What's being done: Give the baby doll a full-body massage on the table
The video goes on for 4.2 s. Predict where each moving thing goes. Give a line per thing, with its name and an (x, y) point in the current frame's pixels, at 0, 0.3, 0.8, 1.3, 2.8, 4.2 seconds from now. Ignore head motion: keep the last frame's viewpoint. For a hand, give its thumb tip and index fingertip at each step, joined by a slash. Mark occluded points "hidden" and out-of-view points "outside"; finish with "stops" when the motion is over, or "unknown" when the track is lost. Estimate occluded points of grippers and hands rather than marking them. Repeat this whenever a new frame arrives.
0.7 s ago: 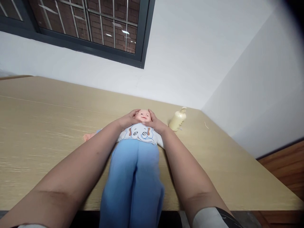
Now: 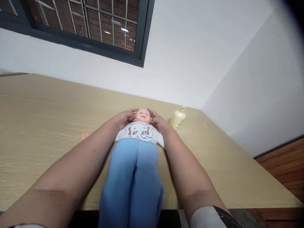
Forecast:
left hand: (138, 119)/(142, 111) (142, 122)/(142, 110) (143, 122)/(142, 110) (139, 119)/(141, 110) (131, 107)/(131, 111) (159, 96)/(163, 98)
right hand: (148, 121)/(148, 109) (145, 122)/(147, 109) (144, 123)/(148, 109) (148, 122)/(147, 109) (168, 101)/(163, 106) (184, 106)/(181, 101)

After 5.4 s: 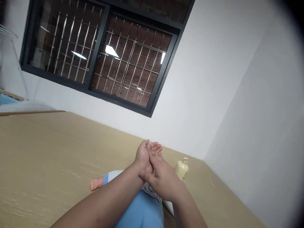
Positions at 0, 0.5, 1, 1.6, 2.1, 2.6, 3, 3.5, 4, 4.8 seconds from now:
left hand: (148, 140)/(156, 141) (145, 137)/(151, 137) (146, 139)/(154, 141) (142, 136)/(149, 138) (147, 139)/(156, 141) (142, 134)/(150, 137) (146, 139)/(155, 141) (142, 136)/(150, 137) (144, 138)/(151, 141) (145, 143)/(152, 145)
right hand: (140, 172)/(146, 147) (136, 181)/(144, 147) (139, 173)/(146, 146) (147, 187)/(145, 164) (138, 193)/(147, 147) (139, 195)/(144, 152) (138, 182)/(146, 147) (140, 190)/(144, 150) (142, 172)/(145, 153) (148, 171)/(146, 162)

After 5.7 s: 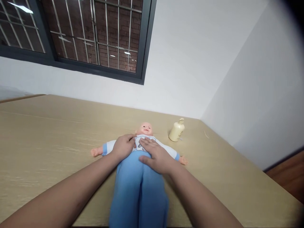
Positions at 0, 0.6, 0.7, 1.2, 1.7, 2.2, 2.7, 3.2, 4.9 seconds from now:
baby doll in white top and blue pants: (142, 160) (143, 162) (144, 161) (142, 163) (142, 160) (145, 163) stops
left hand: (134, 139)/(139, 138) (151, 167)/(156, 149) (156, 182)/(163, 160) (149, 154)/(149, 140) (137, 142)/(141, 134) (143, 151)/(147, 142) (142, 147)/(145, 137) (156, 179)/(162, 150) (138, 143)/(136, 144)
right hand: (139, 160)/(139, 141) (153, 143)/(150, 136) (153, 143)/(149, 136) (152, 144)/(150, 135) (150, 144)/(149, 136) (122, 175)/(133, 143) (148, 153)/(153, 136) (153, 147)/(152, 135) (131, 172)/(137, 143)

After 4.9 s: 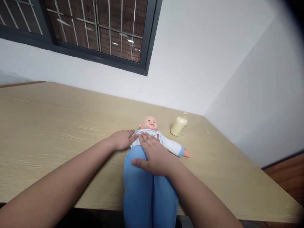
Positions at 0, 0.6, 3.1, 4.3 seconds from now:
baby doll in white top and blue pants: (149, 155) (149, 154) (144, 152) (142, 151)
left hand: (140, 135)/(137, 136) (141, 133)/(138, 127) (144, 149)/(145, 124) (135, 133)/(136, 127)
right hand: (132, 163)/(139, 135) (154, 157)/(155, 129) (147, 146)/(152, 133) (156, 143)/(153, 133)

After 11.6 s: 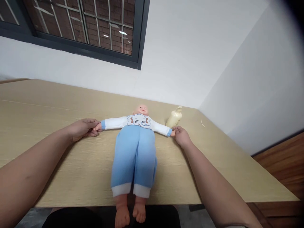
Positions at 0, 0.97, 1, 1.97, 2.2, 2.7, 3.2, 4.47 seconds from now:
right hand: (175, 130)/(172, 130) (172, 129)/(172, 133) (173, 129)/(172, 133) (171, 132)/(169, 131) (172, 129)/(170, 131) (173, 134)/(170, 130) (169, 132)/(170, 131) (170, 129)/(171, 131)

